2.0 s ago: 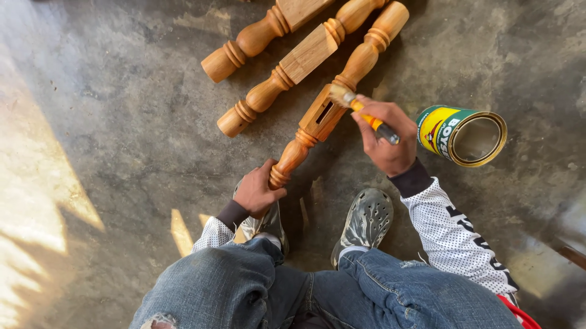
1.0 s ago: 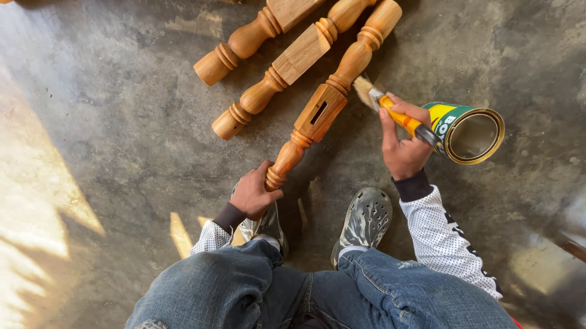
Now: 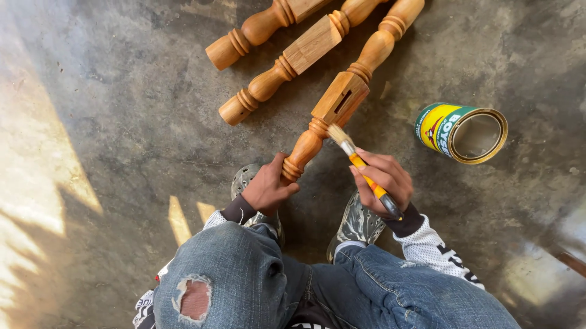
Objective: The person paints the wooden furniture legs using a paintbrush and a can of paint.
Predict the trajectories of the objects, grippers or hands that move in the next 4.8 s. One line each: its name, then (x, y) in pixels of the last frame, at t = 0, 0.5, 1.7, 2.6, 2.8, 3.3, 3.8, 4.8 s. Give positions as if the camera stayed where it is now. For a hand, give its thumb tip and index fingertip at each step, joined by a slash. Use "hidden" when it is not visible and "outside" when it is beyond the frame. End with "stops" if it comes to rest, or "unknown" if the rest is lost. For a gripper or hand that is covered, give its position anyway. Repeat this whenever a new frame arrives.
turned wooden furniture leg: (341, 99) (342, 99) (343, 103) (337, 107) (338, 107) (336, 106) (338, 109) (337, 111)
yellow-handled paintbrush: (363, 170) (368, 168) (358, 167) (360, 174) (356, 169) (362, 171) (387, 128) (386, 114)
left hand: (294, 186)/(290, 162) (302, 193)/(294, 164) (297, 194)/(294, 174) (302, 198)/(301, 183) (303, 192)/(294, 174) (281, 173)/(302, 180) (290, 180)/(298, 181) (290, 182)/(298, 179)
right hand: (353, 164)/(358, 166) (357, 161)/(361, 165) (348, 162)/(351, 164) (350, 170)/(356, 172) (343, 163)/(349, 164) (353, 168)/(359, 170) (376, 124)/(383, 126) (373, 110)/(383, 110)

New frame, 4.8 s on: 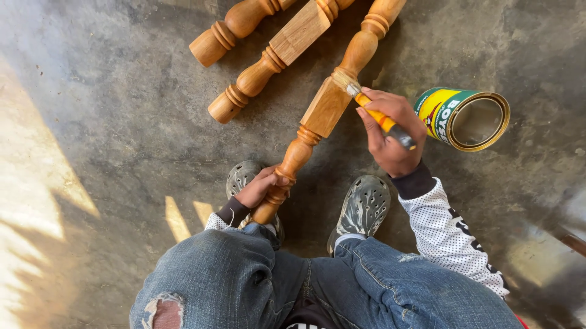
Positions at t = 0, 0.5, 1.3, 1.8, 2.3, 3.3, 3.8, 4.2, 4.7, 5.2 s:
turned wooden furniture leg: (327, 107) (328, 108) (326, 105) (318, 112) (315, 112) (324, 115) (328, 115) stops
yellow-handled paintbrush: (372, 109) (342, 168) (503, 132) (495, 138) (485, 130) (498, 168) (387, 117) (357, 154) (349, 175) (379, 135)
left hand: (284, 182)/(292, 178) (285, 182)/(293, 179) (285, 183)/(288, 178) (278, 184)/(267, 169) (282, 184)/(268, 169) (284, 186)/(268, 169) (289, 187)/(273, 169) stops
right hand: (358, 105)/(368, 106) (328, 166)/(332, 165) (498, 129)/(512, 124) (481, 130)/(491, 130) (474, 124)/(482, 125) (504, 166)/(517, 159) (377, 114)/(387, 114) (345, 154)/(350, 152) (337, 177)/(343, 174) (369, 134)/(375, 134)

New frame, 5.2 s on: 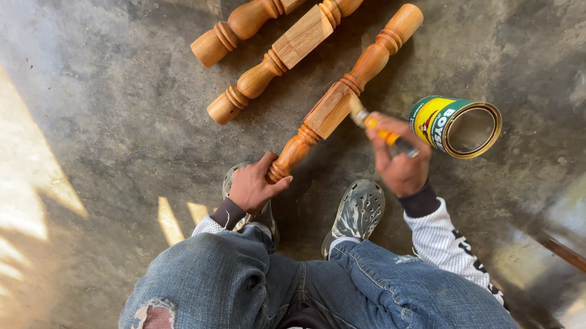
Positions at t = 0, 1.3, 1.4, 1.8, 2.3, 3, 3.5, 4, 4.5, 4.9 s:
yellow-handled paintbrush: (380, 129) (332, 153) (339, 148) (330, 150) (352, 131) (348, 143) (364, 122) (385, 102) (356, 143) (337, 162)
right hand: (370, 128)/(376, 128) (319, 156)/(324, 153) (326, 148)/(330, 145) (318, 153)/(322, 150) (338, 129)/(342, 129) (333, 146)/(339, 143) (347, 121)/(352, 120) (374, 100)/(383, 100) (344, 142)/(350, 138) (325, 165)/(330, 159)

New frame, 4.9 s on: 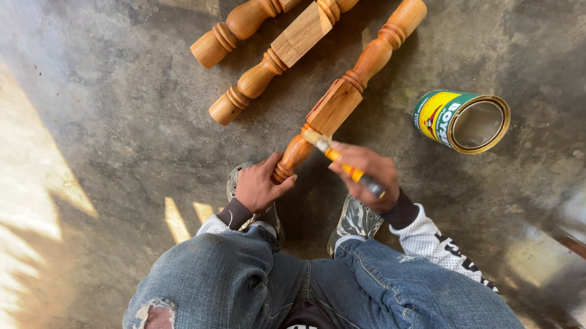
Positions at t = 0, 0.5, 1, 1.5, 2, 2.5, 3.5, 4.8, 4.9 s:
yellow-handled paintbrush: (342, 162) (350, 179) (473, 202) (518, 154) (495, 132) (492, 130) (467, 158) (401, 128) (407, 125)
right hand: (330, 165)/(335, 159) (341, 179)/(344, 177) (466, 205)/(481, 203) (508, 145)/(519, 147) (485, 121)/(491, 126) (481, 119)/(486, 126) (499, 157)/(481, 147) (385, 122)/(399, 122) (390, 118)/(407, 118)

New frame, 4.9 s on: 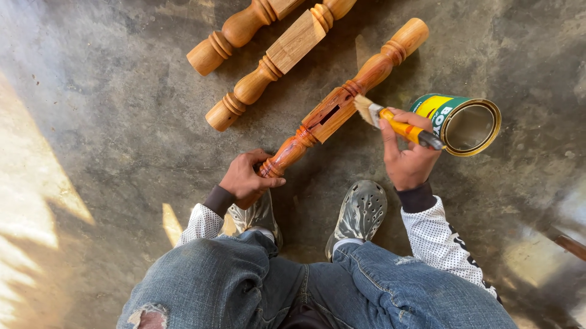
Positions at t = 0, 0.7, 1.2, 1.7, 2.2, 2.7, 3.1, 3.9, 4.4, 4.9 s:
yellow-handled paintbrush: (396, 123) (382, 120) (379, 114) (355, 130) (344, 146) (368, 126) (375, 121) (390, 108) (339, 150) (353, 153)
right hand: (380, 117)/(396, 117) (367, 115)/(378, 115) (365, 109)/(374, 105) (344, 129)/(349, 125) (336, 143)/(334, 143) (362, 122)/(362, 122) (363, 119)/(368, 119) (377, 104)/(392, 100) (325, 149)/(332, 143) (338, 150)/(347, 149)

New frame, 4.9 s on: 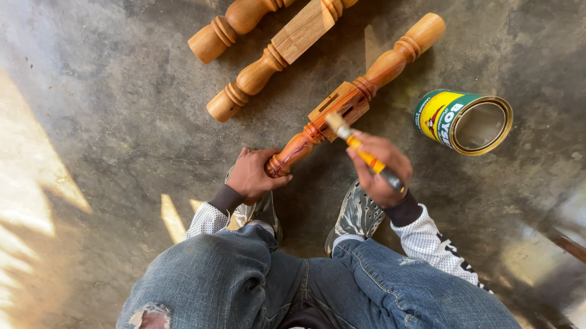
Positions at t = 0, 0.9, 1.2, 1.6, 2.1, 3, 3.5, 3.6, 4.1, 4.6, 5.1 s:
turned wooden furniture leg: (339, 111) (342, 110) (341, 108) (341, 108) (336, 102) (333, 99) (324, 95) (324, 94) (332, 116) (326, 114) (315, 120)
yellow-handled paintbrush: (363, 152) (344, 171) (347, 181) (337, 174) (341, 177) (342, 173) (343, 168) (343, 164) (341, 184) (348, 189) (373, 179)
left hand: (286, 180)/(278, 157) (291, 181)/(281, 152) (288, 180)/(273, 155) (287, 182)/(268, 158) (279, 180)/(276, 171) (286, 190)/(276, 168) (291, 183)/(278, 167) (290, 182)/(273, 166) (285, 197)/(271, 177) (275, 185)/(279, 187) (267, 194)/(258, 169)
right hand: (347, 148)/(357, 147) (332, 165)/(338, 167) (337, 174)/(342, 177) (329, 171)/(331, 172) (333, 173)/(336, 175) (334, 167)/(337, 170) (332, 164)/(338, 165) (333, 161)/(340, 162) (331, 181)/(336, 184) (338, 187)/(343, 188) (360, 175)/(367, 174)

